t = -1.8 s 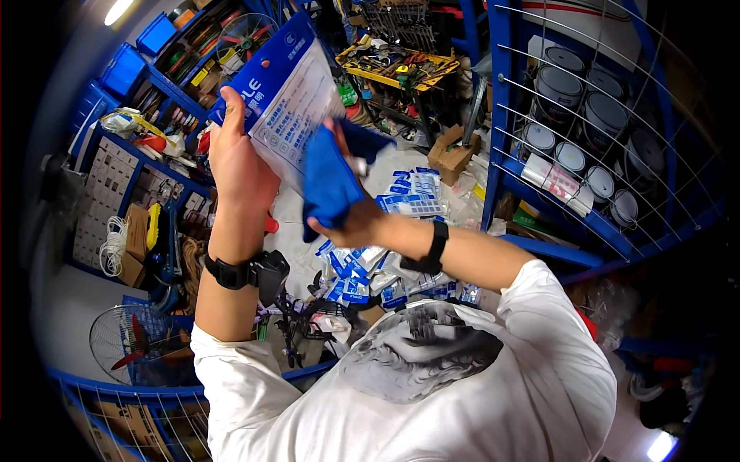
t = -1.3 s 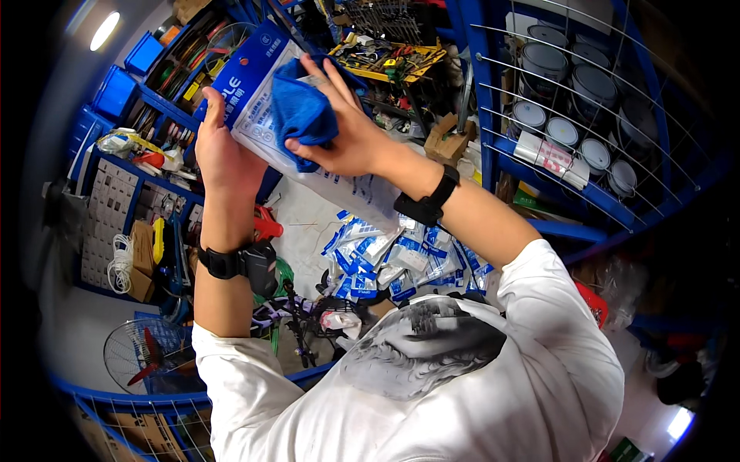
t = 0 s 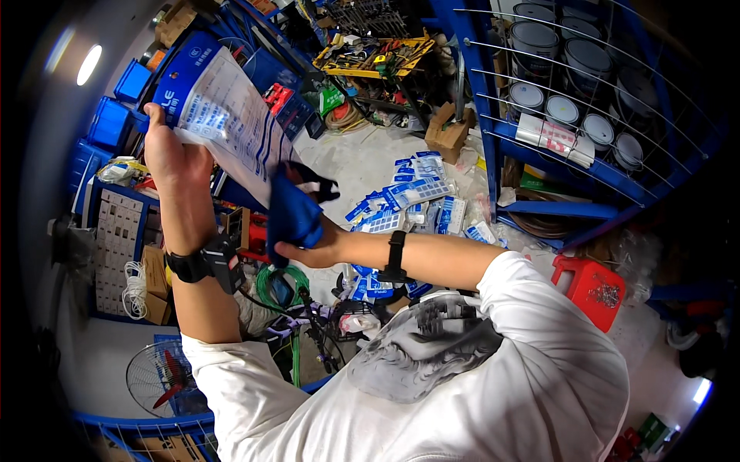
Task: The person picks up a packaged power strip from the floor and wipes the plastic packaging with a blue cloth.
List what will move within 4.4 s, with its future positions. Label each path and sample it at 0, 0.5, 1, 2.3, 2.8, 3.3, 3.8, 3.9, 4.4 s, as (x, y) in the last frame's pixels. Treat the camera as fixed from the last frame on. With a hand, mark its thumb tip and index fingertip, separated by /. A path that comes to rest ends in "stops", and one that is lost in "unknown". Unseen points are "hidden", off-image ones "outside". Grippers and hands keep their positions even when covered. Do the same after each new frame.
power strip in blue and clear packaging: (231, 121) (206, 130) (217, 126) (329, 232) (307, 220) (319, 232) (305, 220) (294, 213) (329, 238)
blue cloth: (293, 216) (325, 151) (291, 219) (315, 152) (271, 231) (239, 182) (307, 154) (305, 208) (261, 179)
left hand: (148, 106)/(177, 82) (97, 131)/(120, 103) (78, 171)/(97, 140) (292, 231)/(363, 212) (261, 244)/(329, 207) (277, 243)/(331, 208) (275, 234)/(316, 203) (271, 228)/(310, 197) (288, 239)/(335, 208)
right hand: (280, 253)/(275, 202) (298, 189)/(302, 136) (330, 165)/(304, 159) (291, 172)/(298, 151) (296, 303)/(252, 258) (258, 230)/(221, 191) (318, 193)/(297, 165) (334, 263)/(295, 221) (263, 194)/(257, 162)

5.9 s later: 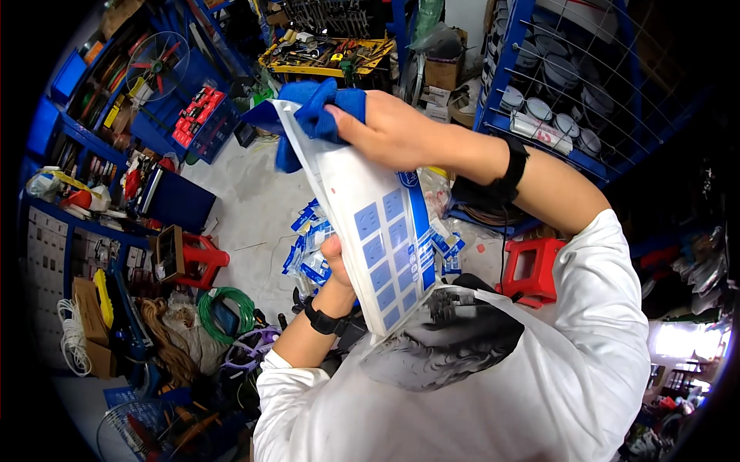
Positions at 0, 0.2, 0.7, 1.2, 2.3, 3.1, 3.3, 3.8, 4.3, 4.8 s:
power strip in blue and clear packaging: (370, 219) (382, 232) (395, 196) (362, 252) (381, 179) (495, 178) (496, 178) (469, 212) (491, 173) (500, 160)
blue cloth: (314, 115) (325, 125) (449, 191) (391, 161) (557, 281) (573, 276) stops
left hand: (329, 237)/(383, 200) (327, 229)/(385, 191) (382, 193)/(423, 159) (353, 268)/(377, 225) (354, 199)/(403, 181) (537, 235)/(546, 215) (536, 239)/(546, 217) (424, 246)/(454, 205) (467, 119)/(472, 125) (489, 110)/(487, 101)
right hand: (326, 120)/(334, 129) (357, 185)/(327, 156) (496, 218)/(482, 211) (405, 156)/(390, 144) (560, 290)/(571, 278) (648, 194)/(620, 163) (663, 161)/(626, 126) (564, 170)/(579, 167) (533, 141)/(536, 140) (540, 135)/(537, 136)

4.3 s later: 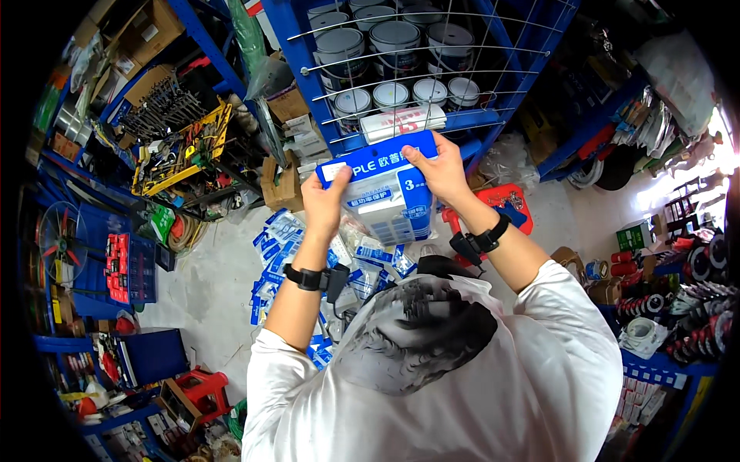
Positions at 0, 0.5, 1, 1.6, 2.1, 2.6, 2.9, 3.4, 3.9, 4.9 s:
power strip in blue and clear packaging: (385, 191) (387, 174) (381, 178) (374, 176) (371, 175) (370, 179) (363, 172) stops
left hand: (337, 166)/(345, 165) (354, 138)/(349, 128) (360, 142)/(359, 139) (354, 145)/(357, 141) (354, 147)/(359, 141) (333, 167)/(334, 160) (331, 160)/(329, 159) (321, 166)/(313, 160) (407, 213)/(405, 210) (441, 261)/(439, 259)
right hand: (404, 151)/(407, 145) (409, 138)/(407, 138) (400, 132)/(396, 134) (392, 130)/(389, 131) (389, 133)/(385, 134) (386, 140)/(382, 139) (382, 141)/(384, 141) (421, 165)/(423, 159) (494, 233)/(498, 229) (497, 236)/(497, 228)

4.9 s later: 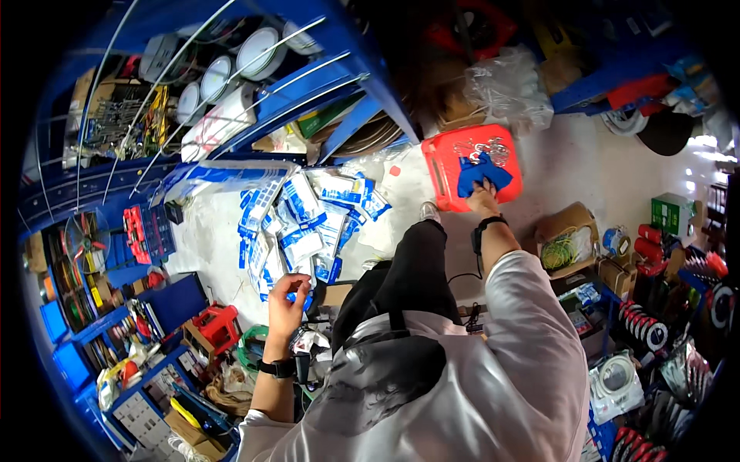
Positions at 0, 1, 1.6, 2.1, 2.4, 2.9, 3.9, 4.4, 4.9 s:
blue cloth: (482, 174) (286, 306) (219, 371) (237, 355) (272, 359) (312, 345) (213, 355) (199, 379) (176, 433)
power strip in blue and clear packaging: (264, 201) (264, 201) (264, 201) (264, 201) (264, 201) (256, 260) (190, 341) (203, 384) (186, 394)
left hand: (306, 284)/(307, 279) (273, 328)/(267, 315) (249, 359)/(254, 357) (257, 362)/(257, 364) (278, 368)/(275, 372) (301, 359)/(304, 365) (242, 348)/(242, 343) (234, 370)/(227, 356) (206, 388)/(189, 399)
right hand: (471, 195)/(476, 182) (321, 274)/(318, 257) (242, 336)/(240, 327) (257, 297)/(260, 289) (270, 245)/(278, 243) (281, 235)/(290, 234) (209, 336)/(211, 331) (198, 372)/(205, 368) (187, 394)/(188, 391)

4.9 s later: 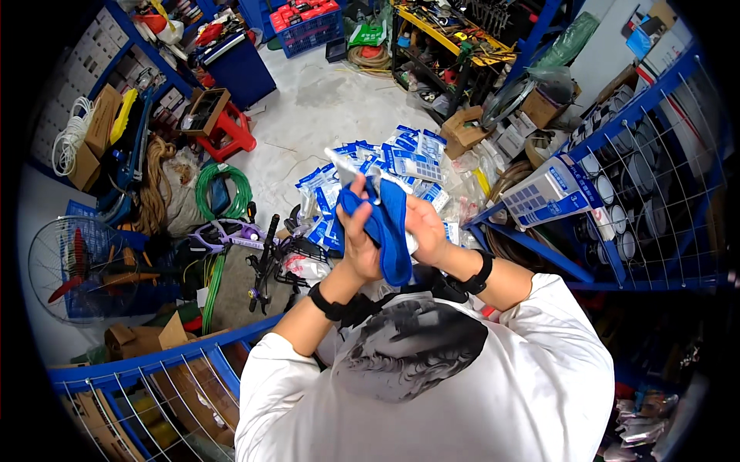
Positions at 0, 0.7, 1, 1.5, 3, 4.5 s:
blue cloth: (386, 229) (368, 234) (360, 207) (381, 189) (578, 288) (558, 274)
power strip in blue and clear packaging: (376, 196) (390, 217) (370, 182) (404, 258) (603, 316) (517, 310)
left hand: (396, 234)/(367, 206) (405, 275)/(410, 248) (386, 244)/(387, 225) (387, 191)/(389, 187) (574, 294)/(566, 277) (533, 268)/(518, 283)
right hand: (403, 211)/(370, 196) (402, 213)/(390, 234) (374, 228)/(385, 239) (419, 256)/(436, 260) (629, 327)/(629, 324) (543, 304)/(565, 276)

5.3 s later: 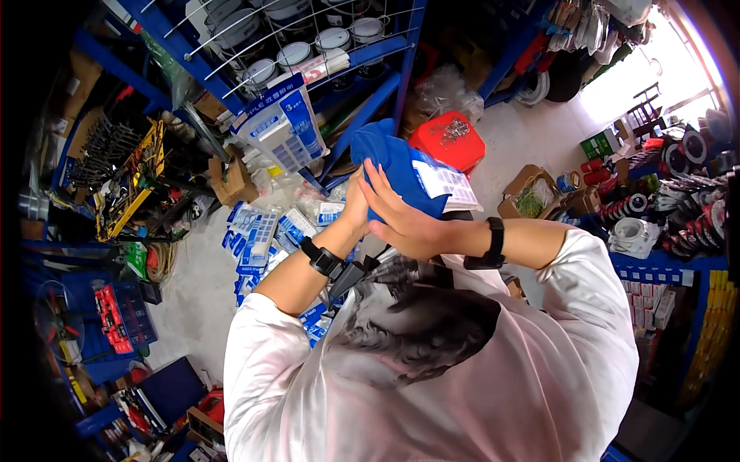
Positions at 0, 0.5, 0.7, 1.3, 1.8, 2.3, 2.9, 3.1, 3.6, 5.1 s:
blue cloth: (395, 167) (407, 132) (408, 135) (416, 153) (438, 177) (415, 114) (440, 134) (413, 168) (452, 115) (451, 91)
power strip in blue and clear packaging: (439, 188) (435, 184) (434, 197) (407, 188) (421, 168) (431, 178) (419, 157) (425, 133) (436, 144) (460, 147)
left hand: (371, 165)/(382, 171) (403, 146)/(419, 152) (407, 151)/(417, 151) (379, 158)/(392, 167) (389, 152)/(401, 156) (405, 164)/(418, 170) (397, 132)/(412, 136) (398, 119)/(426, 139) (385, 99)/(402, 117) (432, 112)/(433, 100)
right hand: (376, 224)/(364, 180) (415, 96)/(413, 100) (397, 139)/(400, 127) (417, 170)/(418, 170) (428, 149)/(421, 152) (430, 140)/(417, 130) (446, 173)/(432, 163) (441, 206)/(428, 199) (461, 133)/(460, 120) (470, 101)/(475, 93)

